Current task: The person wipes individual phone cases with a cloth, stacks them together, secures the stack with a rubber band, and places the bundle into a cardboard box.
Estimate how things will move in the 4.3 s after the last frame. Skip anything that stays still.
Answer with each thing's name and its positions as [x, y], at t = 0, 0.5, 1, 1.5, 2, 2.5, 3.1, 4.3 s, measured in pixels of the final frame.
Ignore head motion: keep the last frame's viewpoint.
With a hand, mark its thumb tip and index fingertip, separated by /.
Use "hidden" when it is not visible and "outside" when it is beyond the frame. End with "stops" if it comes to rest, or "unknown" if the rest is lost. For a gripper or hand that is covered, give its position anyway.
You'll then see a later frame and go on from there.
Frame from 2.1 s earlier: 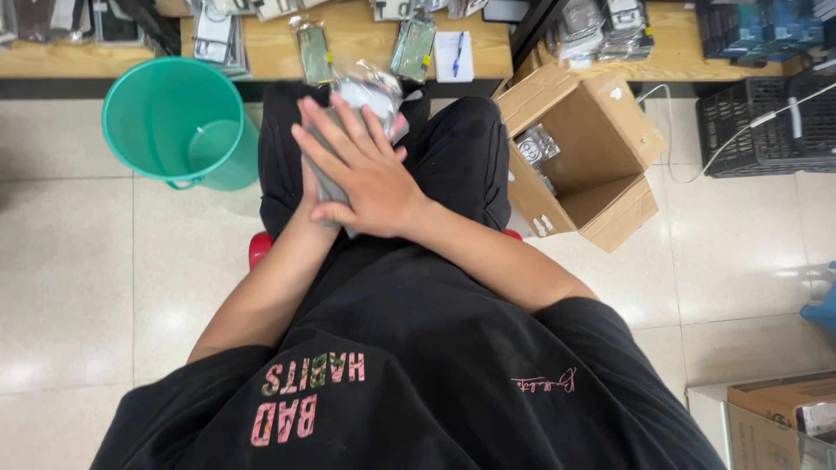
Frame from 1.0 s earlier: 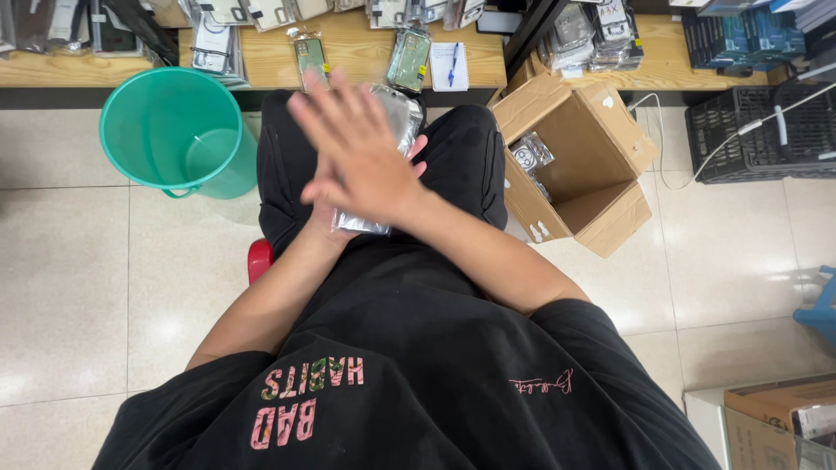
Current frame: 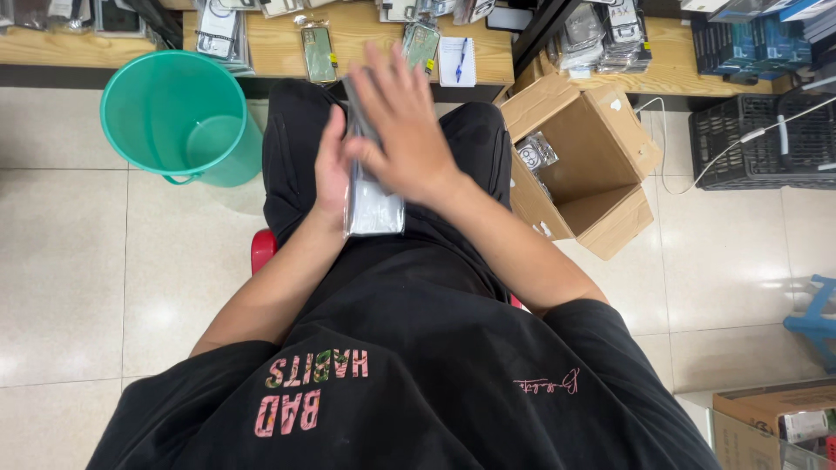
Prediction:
blue phone case in plastic sleeve: [375, 167] [378, 180] [358, 139] [388, 185] [392, 173] [389, 171] [348, 107] [426, 155]
gray cloth: [372, 111] [377, 91] [344, 136] [371, 101] [436, 97] [411, 143] [404, 156] [455, 134]
left hand: [344, 118]/[386, 96] [326, 130]/[397, 110] [277, 114]/[338, 77] [387, 157]/[409, 135] [403, 156]/[401, 107] [406, 122]/[411, 119] [314, 29]/[322, 24] [381, 187]/[400, 186]
right hand: [351, 156]/[353, 69] [345, 119]/[352, 48] [304, 197]/[299, 106] [346, 97]/[353, 62] [468, 57]/[406, 86] [434, 93]/[422, 133] [400, 123]/[413, 153] [480, 84]/[461, 128]

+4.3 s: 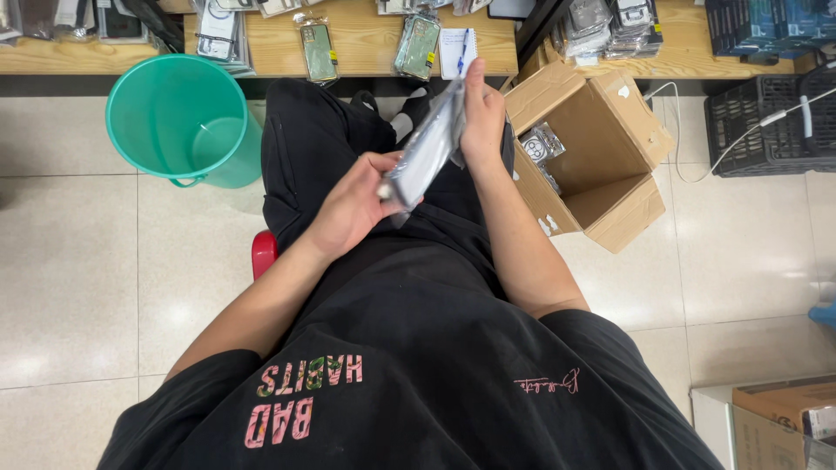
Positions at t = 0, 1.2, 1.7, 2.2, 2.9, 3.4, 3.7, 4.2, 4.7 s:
blue phone case in plastic sleeve: [425, 146] [353, 96] [340, 78] [381, 146] [369, 162] [326, 108] [295, 93] [389, 102] [392, 164]
gray cloth: [456, 124] [330, 139] [352, 110] [365, 48] [393, 113] [375, 139] [374, 143] [470, 81] [409, 116]
left hand: [378, 181]/[398, 180] [272, 93]/[324, 68] [257, 82]/[322, 27] [374, 121]/[369, 78] [361, 106]/[366, 97] [268, 59]/[284, 50] [227, 62]/[239, 49] [332, 156]/[323, 137] [409, 161]/[394, 166]
right hand: [480, 71]/[462, 118] [312, 223]/[294, 142] [330, 171]/[340, 89] [352, 71]/[359, 7] [380, 112]/[374, 95] [371, 146]/[367, 125] [370, 148]/[368, 125] [479, 81]/[476, 82] [413, 115]/[413, 100]

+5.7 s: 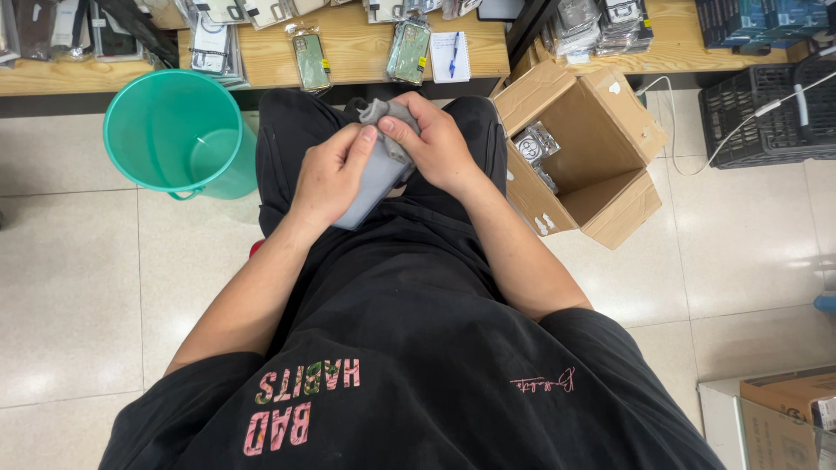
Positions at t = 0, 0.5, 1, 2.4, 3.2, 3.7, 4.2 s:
blue phone case in plastic sleeve: [372, 176] [362, 177] [365, 144] [364, 117] [376, 154] [329, 100] [378, 147]
gray cloth: [392, 127] [398, 132] [393, 113] [388, 67] [354, 58] [321, 148] [397, 90]
left hand: [370, 139]/[377, 155] [359, 131]/[368, 133] [356, 100]/[360, 101] [323, 100]/[393, 64] [327, 107]/[399, 90] [266, 107]/[354, 69] [378, 130]/[384, 128]
right hand: [381, 127]/[383, 119] [396, 138]/[405, 120] [414, 110]/[382, 97] [366, 116]/[387, 45] [336, 80]/[354, 10] [288, 200]/[270, 115] [406, 36]/[384, 63]

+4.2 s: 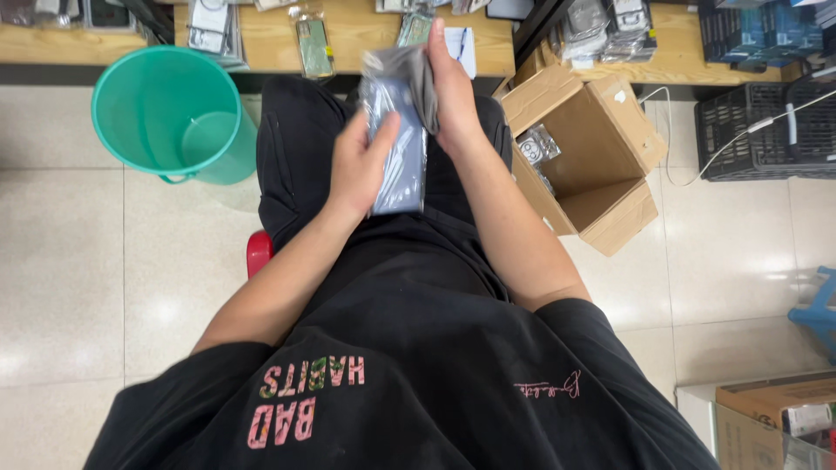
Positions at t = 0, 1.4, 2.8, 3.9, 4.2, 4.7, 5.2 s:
blue phone case in plastic sleeve: [395, 141] [424, 41] stops
gray cloth: [419, 85] [391, 155] [365, 72] [416, 97] [407, 96] [396, 91] [393, 89]
left hand: [396, 124]/[402, 122] [420, 50]/[406, 56] [336, 46]/[340, 52] [387, 109]/[415, 164] [373, 95]/[374, 115] [373, 81]/[375, 88] [389, 82]/[401, 106]
right hand: [436, 30]/[406, 55] [394, 141]/[391, 151] [396, 118]/[405, 96] [430, 100]/[432, 104] [438, 99]/[438, 103] [433, 84]/[437, 74] [388, 100]/[388, 84]

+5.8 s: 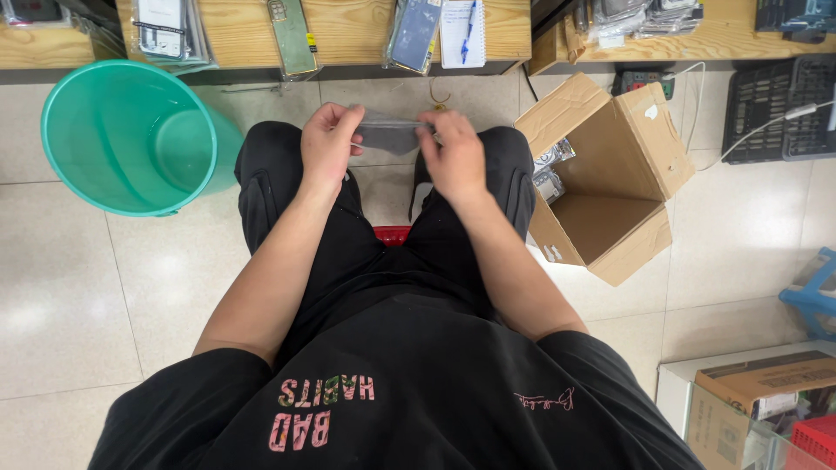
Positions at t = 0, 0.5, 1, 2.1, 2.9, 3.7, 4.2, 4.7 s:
gray cloth: [388, 134] [494, 209] [492, 219] [490, 201] [425, 118] [403, 125] [430, 87] [475, 197]
green phone case in plastic sleeve: [293, 34] [293, 34] [293, 34] [293, 34] [293, 34] [294, 36] [317, 60] [500, 171]
left hand: [364, 114]/[359, 127] [461, 238]/[453, 251] [456, 219]/[454, 240] [500, 248]/[506, 182] [425, 122]/[416, 107] [302, 39]/[288, 67] [321, 100]/[312, 57] [425, 157]/[499, 180]
right hand: [423, 136]/[423, 126] [525, 260]/[522, 255] [527, 240]/[531, 215] [501, 205]/[512, 165] [453, 95]/[453, 75] [411, 131]/[423, 93] [441, 117]/[464, 67] [440, 253]/[447, 193]

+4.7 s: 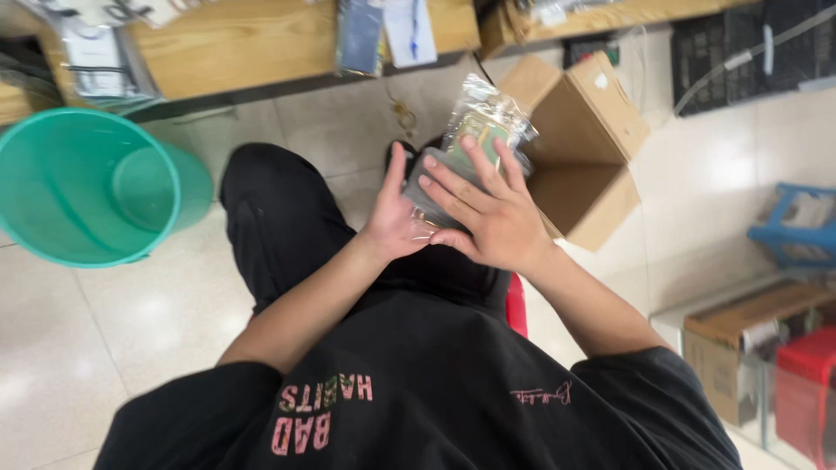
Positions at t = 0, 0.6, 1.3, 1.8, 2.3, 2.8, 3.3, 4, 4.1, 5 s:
gray cloth: [451, 185] [498, 135] [473, 199] [495, 124] [475, 213] [501, 125] [519, 189] [484, 115] [493, 121] [482, 127]
green phone case in plastic sleeve: [470, 157] [491, 188] [493, 182] [485, 198] [497, 190] [486, 196] [491, 182] [482, 179] [482, 182] [486, 187]
left hand: [395, 154]/[471, 166] [467, 167]/[510, 162] [469, 242]/[474, 222] [466, 243]/[463, 216] [471, 244]/[471, 223] [470, 242]/[478, 222] [478, 237]/[473, 203] [471, 233]/[469, 195] [465, 235]/[458, 197] [471, 232]/[466, 186]
right hand: [426, 247]/[423, 187] [485, 144]/[498, 107] [457, 254]/[456, 199] [501, 124]/[498, 106] [454, 272]/[456, 215] [520, 107]/[481, 119] [520, 236]/[514, 183] [497, 98]/[476, 120] [496, 103]/[480, 116] [476, 147]/[473, 119]

